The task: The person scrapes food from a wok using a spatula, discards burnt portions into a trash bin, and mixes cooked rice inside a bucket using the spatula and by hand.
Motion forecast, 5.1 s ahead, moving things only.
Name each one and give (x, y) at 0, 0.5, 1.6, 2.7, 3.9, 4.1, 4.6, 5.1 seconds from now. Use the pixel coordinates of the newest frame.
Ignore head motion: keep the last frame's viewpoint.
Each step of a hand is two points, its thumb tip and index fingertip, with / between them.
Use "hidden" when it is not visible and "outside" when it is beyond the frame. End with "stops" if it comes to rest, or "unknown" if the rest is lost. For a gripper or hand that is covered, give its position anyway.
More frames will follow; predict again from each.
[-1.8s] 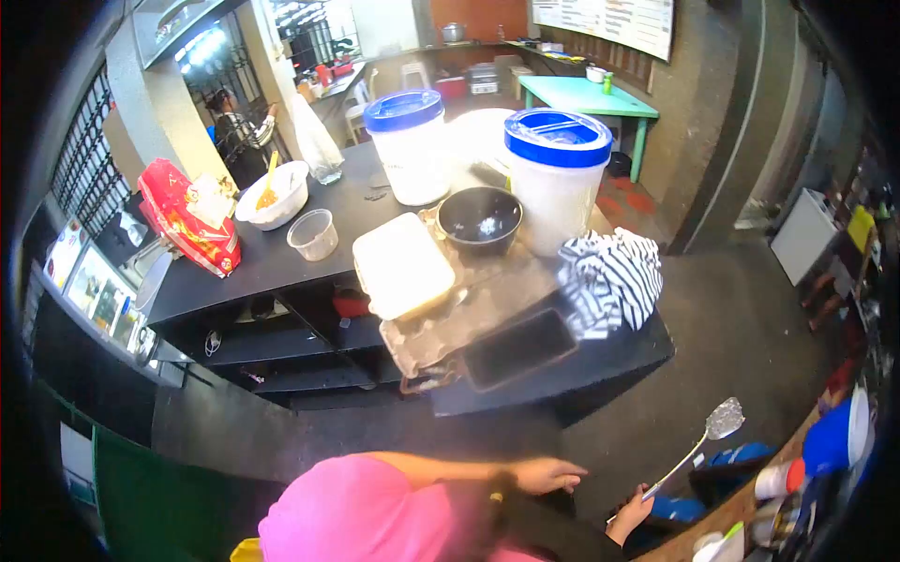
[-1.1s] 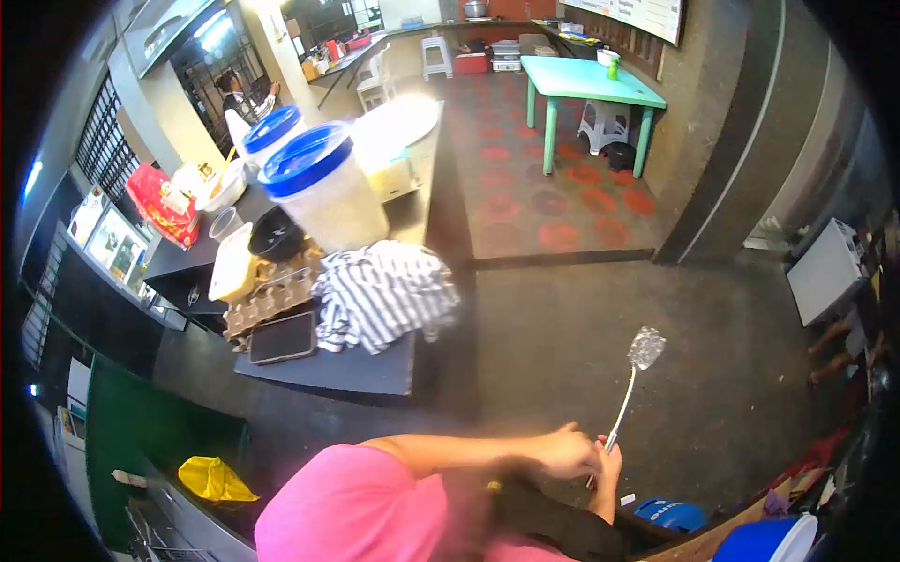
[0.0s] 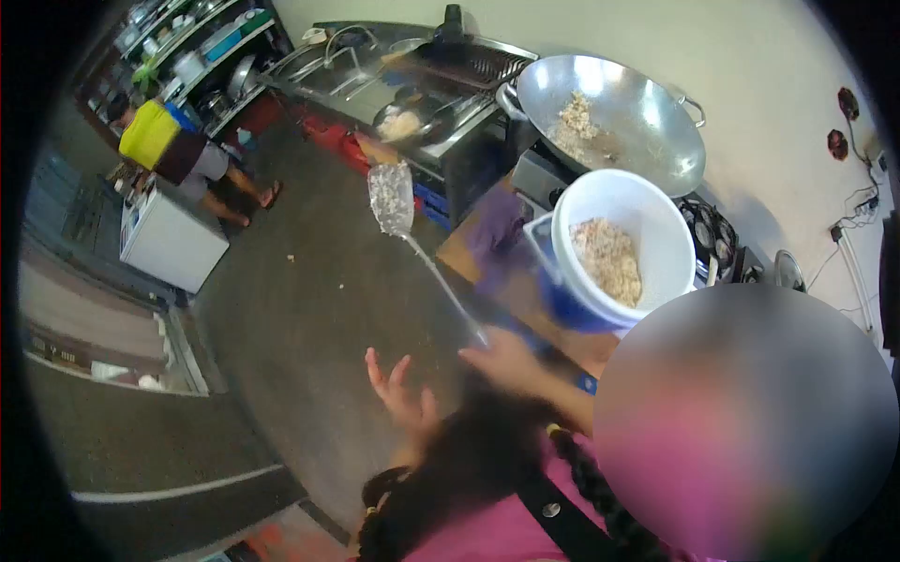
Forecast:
long metal spatula: (426, 261) (651, 105) (598, 133) (620, 131) (617, 112) (624, 116) (621, 112) (648, 123)
large steel wok: (607, 121) (607, 121) (596, 117) (593, 118) (591, 113) stops
left hand: (420, 385)/(406, 354) (449, 178)/(445, 149) (518, 97)/(513, 75) stops
right hand: (464, 356)/(478, 349) (695, 170)/(698, 154) (643, 133)/(645, 135) (643, 112)/(651, 122) (642, 97)/(647, 105) (642, 101)/(648, 109) (636, 98)/(647, 106) (654, 109)/(663, 117)

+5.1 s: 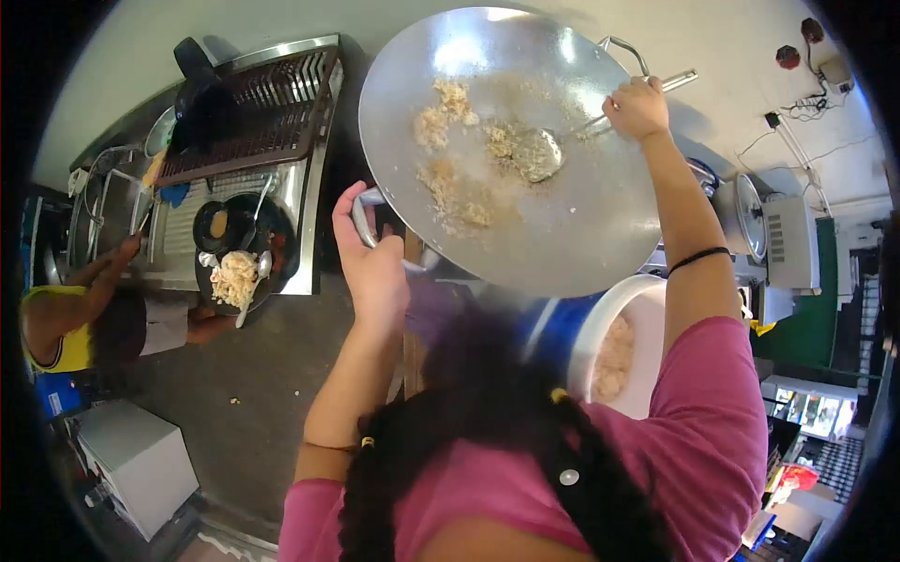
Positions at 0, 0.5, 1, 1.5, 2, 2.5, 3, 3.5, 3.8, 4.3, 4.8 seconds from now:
long metal spatula: (591, 122) (544, 143) (573, 92) (496, 68) (586, 98) (500, 134) (508, 157) (582, 180) (582, 191) (570, 193) (624, 191)
left hand: (395, 240)/(361, 181) (391, 242)/(357, 182) (385, 238)/(352, 178) (390, 242)/(358, 177) (389, 242)/(356, 179) (393, 242)/(362, 177) (384, 232)/(367, 183) (384, 210)/(383, 172) (445, 193)/(447, 162) (474, 176)/(472, 151) (422, 130)/(414, 124)
right hand: (599, 99)/(610, 105) (570, 116)/(580, 120) (589, 71)/(611, 78) (510, 40)/(531, 42) (602, 70)/(613, 74) (520, 111)/(530, 117) (533, 136)/(541, 142) (623, 173)/(626, 181) (625, 181)/(629, 189) (610, 182)/(616, 193) (666, 197)/(667, 201)

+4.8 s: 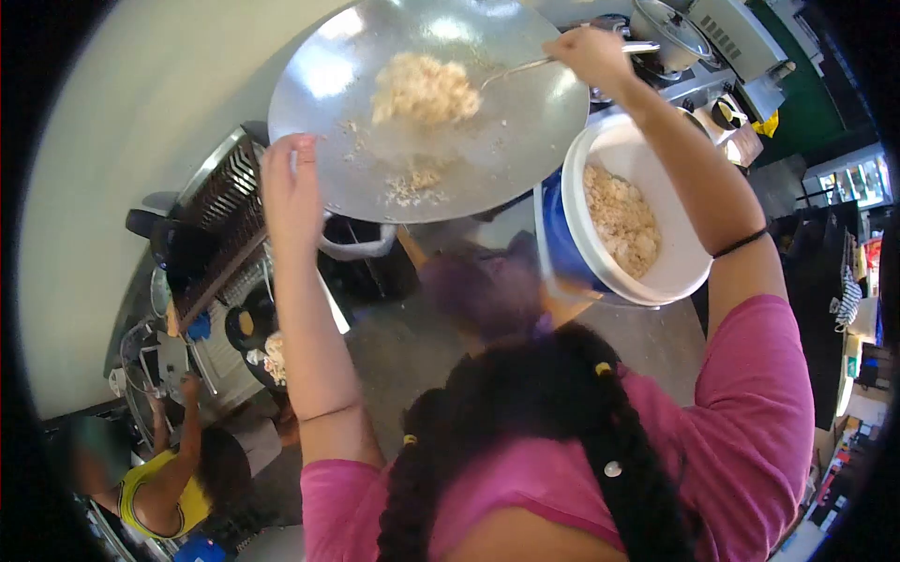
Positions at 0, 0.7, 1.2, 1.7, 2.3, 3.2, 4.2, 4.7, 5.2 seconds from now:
long metal spatula: (515, 69) (683, 194) (704, 208) (708, 183) (704, 192) (739, 274) (795, 331) (808, 226) (813, 161)
left hand: (305, 139)/(305, 140) (331, 264)/(322, 255) (425, 295)/(419, 288) (517, 249)/(514, 240) (514, 262)/(513, 252) (611, 330)/(629, 308) (800, 272)/(794, 282) (804, 177)/(806, 190) (806, 136)/(803, 141)
right hand: (548, 47)/(559, 50) (715, 185)/(716, 184) (761, 225)/(759, 209) (767, 157)/(756, 161) (757, 159)/(769, 149) (782, 321)/(787, 336) (801, 350)/(797, 365) (815, 242)/(813, 259) (821, 172)/(821, 186)

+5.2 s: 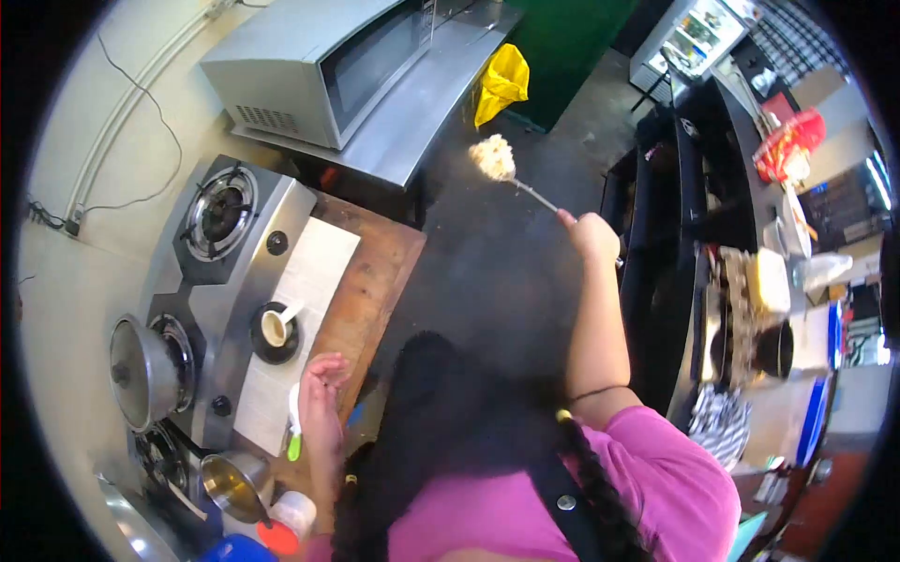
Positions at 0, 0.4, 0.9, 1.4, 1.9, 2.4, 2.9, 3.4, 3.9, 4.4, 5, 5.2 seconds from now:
long metal spatula: (532, 192) (556, 117) (546, 51) (531, 78) (541, 83) (476, 77) (325, 333) outside outside outside hidden outside
left hand: (310, 372)/(334, 362) (388, 146)/(393, 147) (456, 61)/(457, 61) (502, 53)/(502, 53) (492, 139)/(487, 141) (514, 340)/(513, 345) (480, 403)/(479, 406) (537, 427)/(536, 428) (531, 515)/(543, 509) outside outside outside
right hand: (560, 210)/(581, 230) (573, 129)/(584, 142) (559, 74)/(561, 73) (541, 94)/(542, 91) (543, 104)/(544, 112) (489, 107)/(495, 110) (401, 289)/(404, 274) (382, 538)/(378, 528) outside outside unknown

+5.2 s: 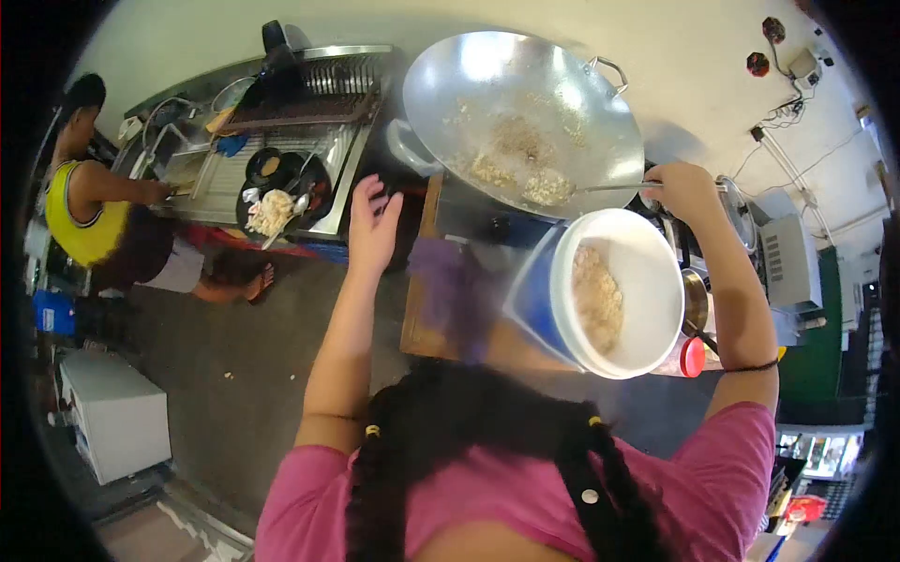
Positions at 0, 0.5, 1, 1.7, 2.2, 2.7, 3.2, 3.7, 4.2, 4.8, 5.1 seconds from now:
long metal spatula: (605, 188) (528, 147) (555, 82) (523, 53) (530, 78) (600, 81) (507, 96) (524, 93) (577, 93) (505, 133) (496, 151)
left hand: (400, 197)/(377, 176) (421, 146)/(383, 123) (418, 148)/(386, 116) (418, 147)/(380, 120) (419, 147)/(382, 114) (422, 149)/(391, 114) (420, 152)/(391, 116) (421, 152)/(388, 119) (422, 150)/(388, 118) (421, 152)/(390, 117) (418, 144)/(391, 118)
right hand: (654, 191)/(655, 180) (582, 143)/(582, 136) (590, 74)/(590, 71) (562, 35)/(554, 29) (556, 50)/(551, 47) (605, 65)/(629, 64) (521, 84)/(538, 72) (541, 82)/(555, 65) (585, 78)/(607, 74) (515, 113)/(532, 107) (514, 126)/(535, 126)

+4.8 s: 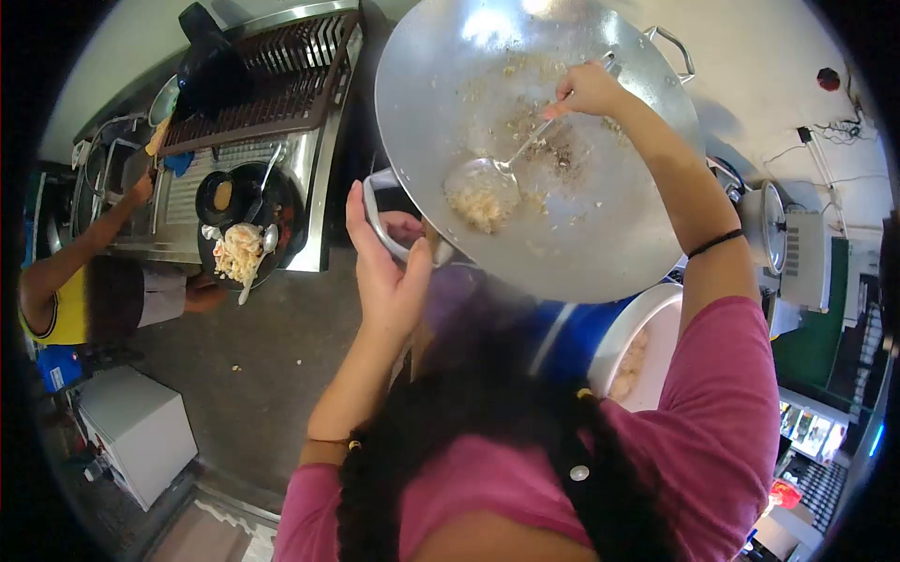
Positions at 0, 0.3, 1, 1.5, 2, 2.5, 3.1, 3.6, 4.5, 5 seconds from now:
long metal spatula: (532, 140) (520, 171) (721, 254) (687, 494) outside (644, 550) (726, 442) (766, 396) (787, 354) (801, 349)
large steel wok: (537, 143) (538, 143) (572, 114) stops
left hand: (416, 239)/(356, 181) (411, 233)/(357, 183) (205, 220)/(194, 213) (462, 554)/(506, 517) (677, 503)/(697, 484) (711, 487)/(718, 484) (742, 444)/(733, 449) (772, 396)/(768, 394) (798, 339)/(796, 336) (793, 358)/(792, 356)
right hand: (548, 114)/(571, 101) (549, 139)/(576, 136) (769, 294)/(778, 318) (699, 519)/(692, 528) outside (643, 560)/outside (725, 455)/(717, 461) (761, 408)/(759, 407) (782, 355)/(780, 355) (764, 346)/(765, 343)

